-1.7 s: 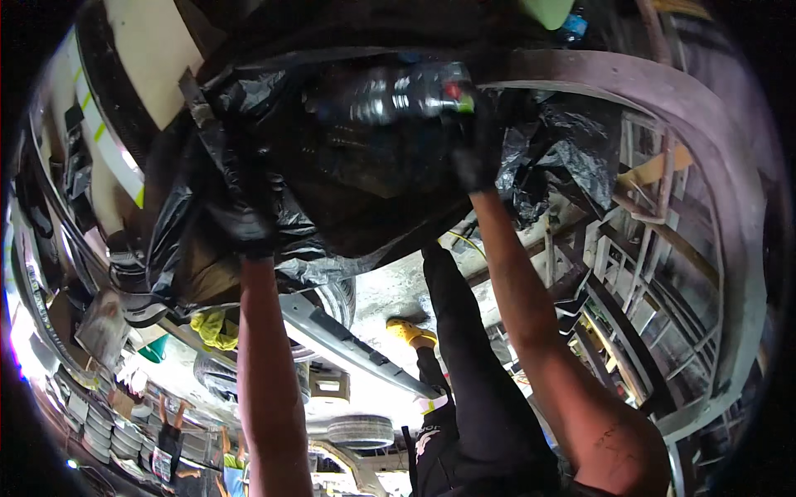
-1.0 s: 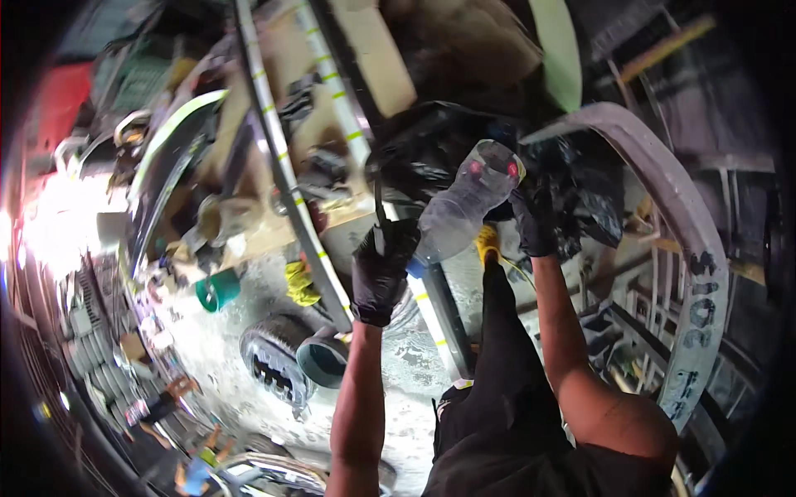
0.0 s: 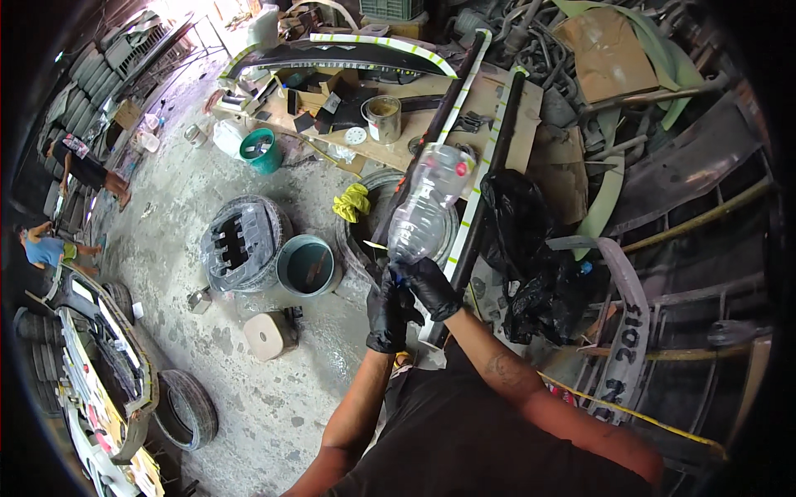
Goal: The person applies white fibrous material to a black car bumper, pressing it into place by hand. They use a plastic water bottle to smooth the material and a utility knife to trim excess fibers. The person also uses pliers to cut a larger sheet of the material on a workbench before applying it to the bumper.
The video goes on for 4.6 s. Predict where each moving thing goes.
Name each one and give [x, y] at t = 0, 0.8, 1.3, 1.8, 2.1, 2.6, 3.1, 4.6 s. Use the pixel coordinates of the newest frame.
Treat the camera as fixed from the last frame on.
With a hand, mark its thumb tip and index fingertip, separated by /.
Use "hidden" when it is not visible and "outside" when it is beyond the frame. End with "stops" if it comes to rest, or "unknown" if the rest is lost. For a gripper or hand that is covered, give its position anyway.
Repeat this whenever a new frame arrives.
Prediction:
clear plastic bottle with blue cap: [429, 205] [374, 222] [304, 250] [221, 300] [184, 347] [144, 353] [124, 391] [81, 325]
silver utility knife: [379, 267] [396, 293] [299, 331] [231, 357] [199, 374] [155, 396] [126, 409] hidden
left hand: [385, 272]/[402, 282] [398, 315]/[385, 317] [303, 339]/[293, 335] [235, 367]/[234, 369] [201, 376]/[203, 379] [164, 393]/[165, 397] [127, 406]/[128, 398] [104, 332]/[103, 322]
right hand: [401, 265]/[396, 251] [410, 264]/[412, 242] [340, 294]/[341, 269] [260, 324]/[255, 304] [211, 331]/[204, 325] [168, 364]/[165, 358] [148, 410]/[150, 405] [88, 328]/[89, 325]

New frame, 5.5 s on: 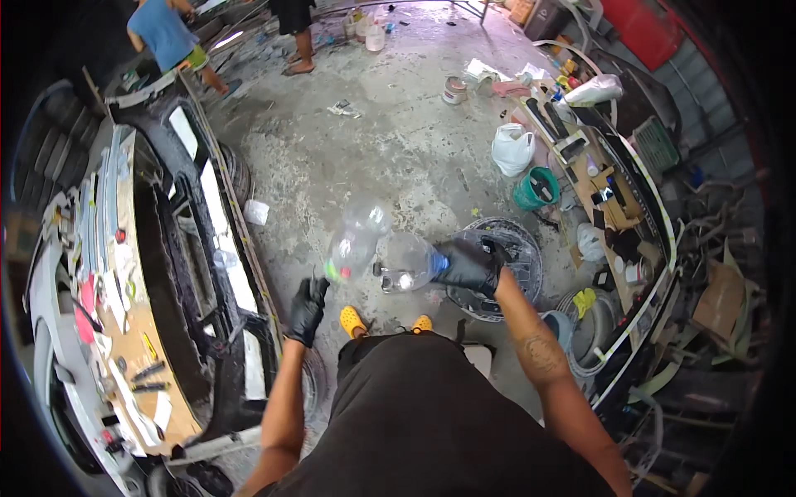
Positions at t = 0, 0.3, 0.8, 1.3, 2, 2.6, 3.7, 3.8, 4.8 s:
clear plastic bottle with blue cap: [410, 263] [438, 210] [467, 194] [471, 228] [310, 207] [288, 168] [265, 239] [270, 247] [296, 330]
silver utility knife: hidden [382, 261] [468, 196] [497, 213] [230, 174] [194, 196] [255, 404] [279, 427] outside
left hand: [321, 286]/[321, 295] [384, 280]/[372, 263] [426, 226]/[420, 163] [433, 232]/[459, 157] [236, 211]/[227, 197] [227, 229]/[239, 227] [284, 371]/[282, 356] [304, 387]/[298, 381] outside/[315, 495]
right hand: [426, 282]/[426, 266] [465, 213]/[466, 198] [476, 226]/[475, 190] [482, 247]/[479, 231] [321, 215]/[316, 202] [290, 175]/[294, 169] [276, 238]/[277, 236] [284, 247]/[283, 244] [305, 341]/[311, 333]

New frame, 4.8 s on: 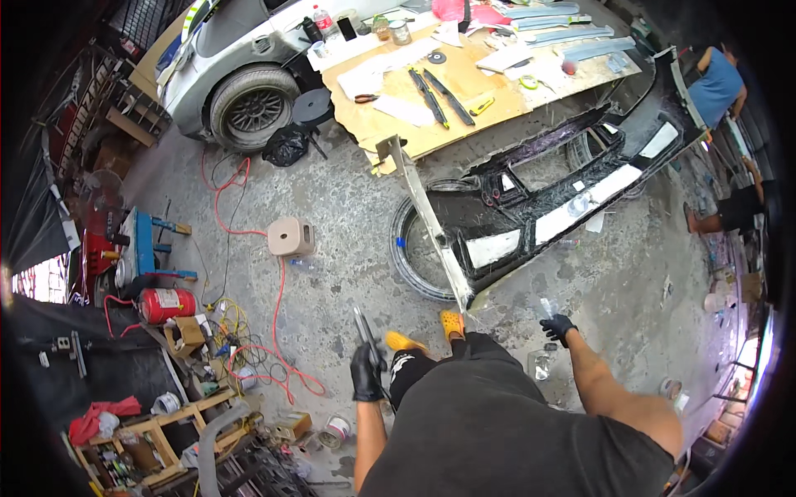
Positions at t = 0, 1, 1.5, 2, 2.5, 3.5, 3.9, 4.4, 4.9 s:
clear plastic bottle with blue cap: [547, 311] [457, 381] [424, 333] [380, 336] [330, 268] [374, 190] [375, 163] [396, 120] [412, 113]
silver utility knife: [364, 333] [384, 134] stops
wide white fiberglass sheet: [366, 77] [366, 77] [366, 77] [366, 77] [366, 77] [366, 77] [366, 77] [371, 70] [369, 57]
red-handled pliers: [364, 98] [364, 98] [364, 98] [364, 98] [364, 98] [364, 98] [385, 101] [377, 99] [370, 98]
left hand: [365, 346]/[376, 342] [369, 205]/[373, 210] [425, 348]/[445, 309] [379, 357]/[375, 320] [263, 267]/[262, 250] [382, 118]/[399, 98] [379, 111]/[381, 108] [347, 61]/[343, 59] [344, 34]/[346, 34]
right hand: [539, 321]/[542, 324] [438, 374]/[448, 375] [425, 345]/[436, 337] [374, 354]/[378, 335] [319, 284]/[328, 277] [358, 178]/[365, 188] [361, 155]/[367, 167] [388, 121]/[398, 122] [389, 111]/[401, 111]

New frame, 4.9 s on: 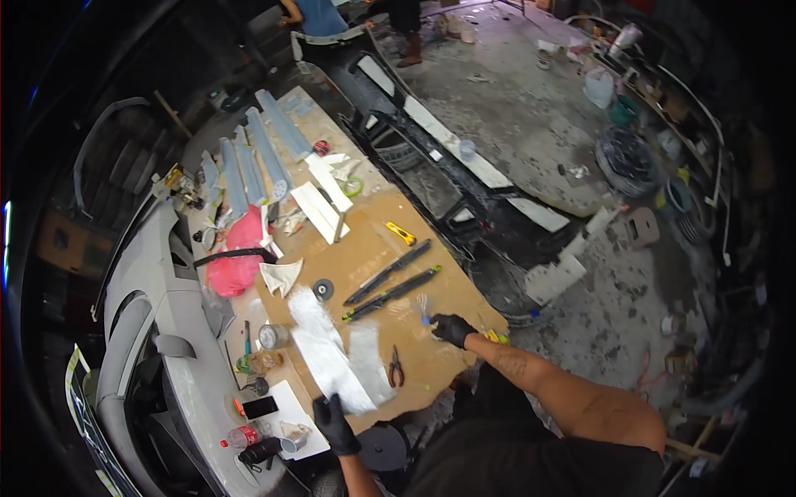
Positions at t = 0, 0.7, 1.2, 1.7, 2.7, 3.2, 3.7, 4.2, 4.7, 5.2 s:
white fiberglass mat strip: [369, 363] [496, 372] [697, 349] [722, 285] [673, 103] [590, 57] [502, 28] [456, 26] [434, 18] [420, 40]
long torn white fiberglass strip: hidden hidden hidden hidden hidden hidden [509, 36] [451, 53] [395, 59] [357, 57]
wide white fiberglass sheet: [336, 372] [356, 378] stops
left hand: [337, 396]/[333, 394] [451, 373]/[448, 364] [685, 333]/[681, 327] [729, 280]/[727, 278] [668, 105]/[665, 113] [585, 52]/[585, 62] [496, 50]/[496, 59] [435, 78]/[432, 87] [390, 85]/[382, 95] [360, 86]/[355, 93]
right hand: [437, 332]/[433, 320] [545, 354]/[544, 343] [692, 333]/[692, 320] [729, 285]/[729, 284] [671, 99]/[670, 101] [590, 51]/[591, 53] [497, 33]/[497, 35] [452, 29]/[454, 30] [432, 24]/[431, 27] [421, 44]/[420, 47]

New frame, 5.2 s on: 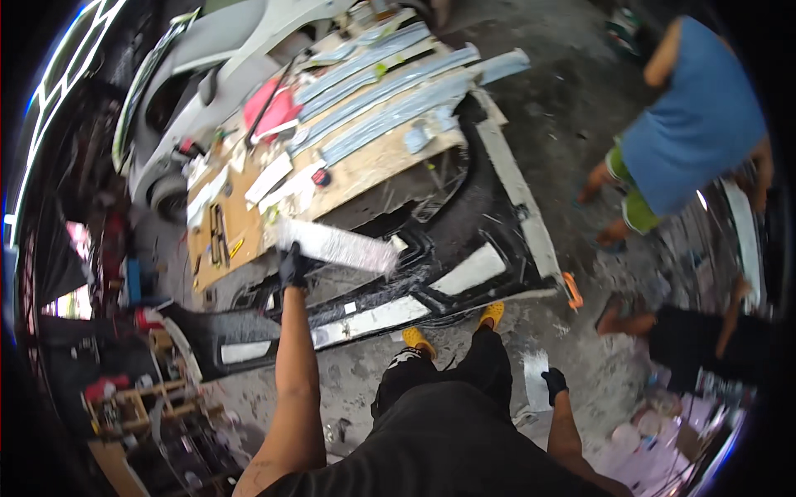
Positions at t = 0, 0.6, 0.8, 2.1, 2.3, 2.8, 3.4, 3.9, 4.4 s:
white fiberglass mat strip: [537, 380] [543, 397] [515, 406] [346, 389] [327, 392] [306, 386] [290, 372] [278, 394] [281, 398]
long torn white fiberglass strip: [338, 246] [345, 185] [356, 189] [350, 196] [350, 196] [350, 196] hidden hidden hidden
left hand: [300, 243]/[293, 234] [321, 203]/[317, 205] [329, 210]/[332, 213] [327, 390]/[330, 387] [310, 393]/[313, 390] [291, 387]/[293, 389] [276, 371]/[276, 374] [270, 388]/[272, 386] [278, 394]/[283, 394]
right hand: [544, 376]/[545, 371] [548, 398]/[552, 395] [518, 405]/[524, 403] [363, 382]/[366, 379] [340, 387]/[344, 385] [316, 381]/[321, 381] [303, 368]/[311, 364] [280, 391]/[286, 389] [281, 391]/[285, 391]

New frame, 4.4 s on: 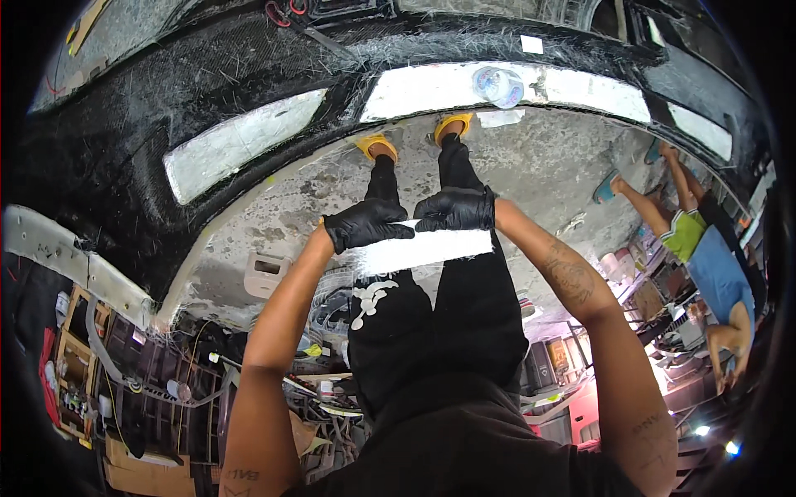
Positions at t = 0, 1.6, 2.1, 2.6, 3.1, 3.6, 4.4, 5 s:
white fiberglass mat strip: [420, 248] [357, 200] [348, 147] [350, 143] [347, 145] [344, 138] [340, 135] [350, 134]
left hand: [408, 239]/[408, 230] [356, 193]/[355, 181] [331, 134]/[327, 133] [330, 126]/[337, 106] [374, 199]/[365, 172] [357, 164]/[341, 140] [354, 150]/[348, 135] [355, 156]/[351, 133]
right hand: [424, 229]/[422, 225] [390, 145]/[392, 129] [359, 142]/[368, 133] [361, 146]/[373, 147] [368, 146]/[378, 148] [367, 143]/[375, 143] [362, 139]/[372, 143] [361, 142]/[373, 145]

